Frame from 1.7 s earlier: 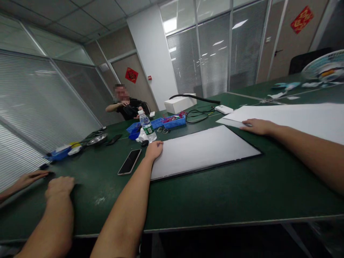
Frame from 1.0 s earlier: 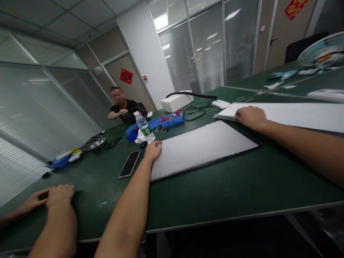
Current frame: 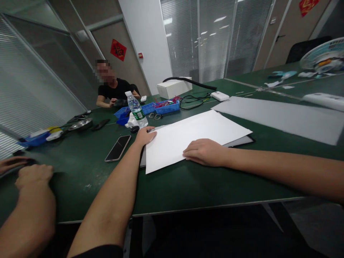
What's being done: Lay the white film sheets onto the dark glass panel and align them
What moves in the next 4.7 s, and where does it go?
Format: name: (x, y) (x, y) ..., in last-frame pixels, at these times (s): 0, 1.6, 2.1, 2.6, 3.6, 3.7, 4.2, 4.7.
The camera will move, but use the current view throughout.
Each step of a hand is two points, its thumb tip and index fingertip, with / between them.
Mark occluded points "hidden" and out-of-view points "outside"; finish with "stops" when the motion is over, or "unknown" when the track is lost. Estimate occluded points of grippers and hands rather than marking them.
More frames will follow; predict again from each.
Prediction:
translucent white film sheet: (279, 116) (281, 117) (221, 126) (197, 135) (197, 136) (197, 136) (197, 136) (192, 138)
left hand: (155, 133)/(154, 129) (155, 131)/(154, 129) (154, 131)/(153, 128) (151, 128)/(153, 128) (150, 127)/(152, 128) (150, 127)/(152, 128) (150, 127)/(151, 127) (152, 131)/(153, 129)
right hand: (188, 159)/(184, 157) (231, 115)/(235, 111) (203, 135)/(198, 134) unknown

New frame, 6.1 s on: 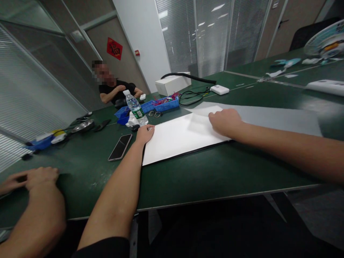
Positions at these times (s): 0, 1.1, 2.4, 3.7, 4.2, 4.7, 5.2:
translucent white film sheet: (250, 120) (201, 131) (194, 132) (194, 131) (193, 129) (196, 119) (198, 114)
dark glass panel: hidden hidden hidden hidden hidden (198, 132) (200, 123)
right hand: (209, 122)/(209, 122) (187, 155)/(186, 151) (188, 153)/(181, 151) (189, 156)/(182, 146) (195, 148)/(187, 146) (203, 126)/(194, 122) (207, 114)/(201, 109)

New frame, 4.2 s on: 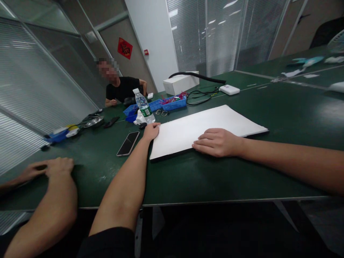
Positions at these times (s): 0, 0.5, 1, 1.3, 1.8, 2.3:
translucent white film sheet: (202, 129) (205, 119) (208, 114) (209, 112) (209, 115) (205, 121)
dark glass panel: hidden (205, 132) (208, 123) (209, 119) (209, 123) (207, 132)
right hand: (202, 148)/(194, 146) (211, 126)/(202, 121) (216, 114)/(210, 109) (214, 123)/(211, 114) (213, 125)/(212, 122) (209, 135)/(202, 132)

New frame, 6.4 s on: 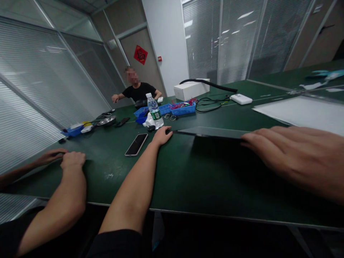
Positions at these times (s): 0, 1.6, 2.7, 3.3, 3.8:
dark glass panel: (220, 136) (212, 140) stops
clear glossy plate: (220, 133) (211, 135) (214, 135) (211, 130) (210, 138)
left hand: (172, 132)/(172, 128) (169, 131)/(167, 129) (178, 133)/(172, 128) (170, 125)/(164, 122) (169, 129)/(164, 128)
right hand: (267, 149)/(247, 144) (235, 122)/(243, 120) (224, 117)/(226, 115) (217, 105)/(222, 108) (216, 115)/(221, 114)

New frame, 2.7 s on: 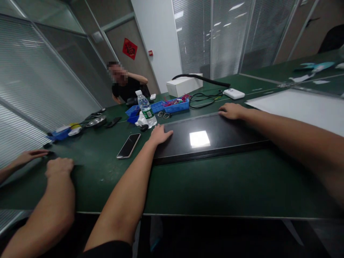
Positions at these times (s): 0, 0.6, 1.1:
left hand: (172, 132)/(165, 127) (162, 124)/(157, 120) (162, 128)/(157, 126)
right hand: (217, 113)/(219, 110) (210, 101)/(215, 104) (210, 112)/(215, 110)

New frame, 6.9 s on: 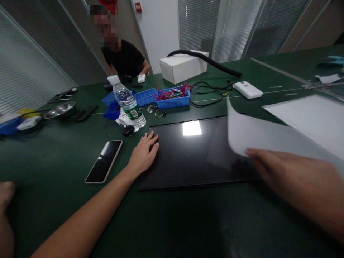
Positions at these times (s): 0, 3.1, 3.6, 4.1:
translucent white film sheet: (279, 142) (195, 158) (195, 158) hidden
left hand: (158, 143)/(159, 135) (153, 151)/(150, 160) (153, 150)/(148, 160) (152, 148)/(148, 158)

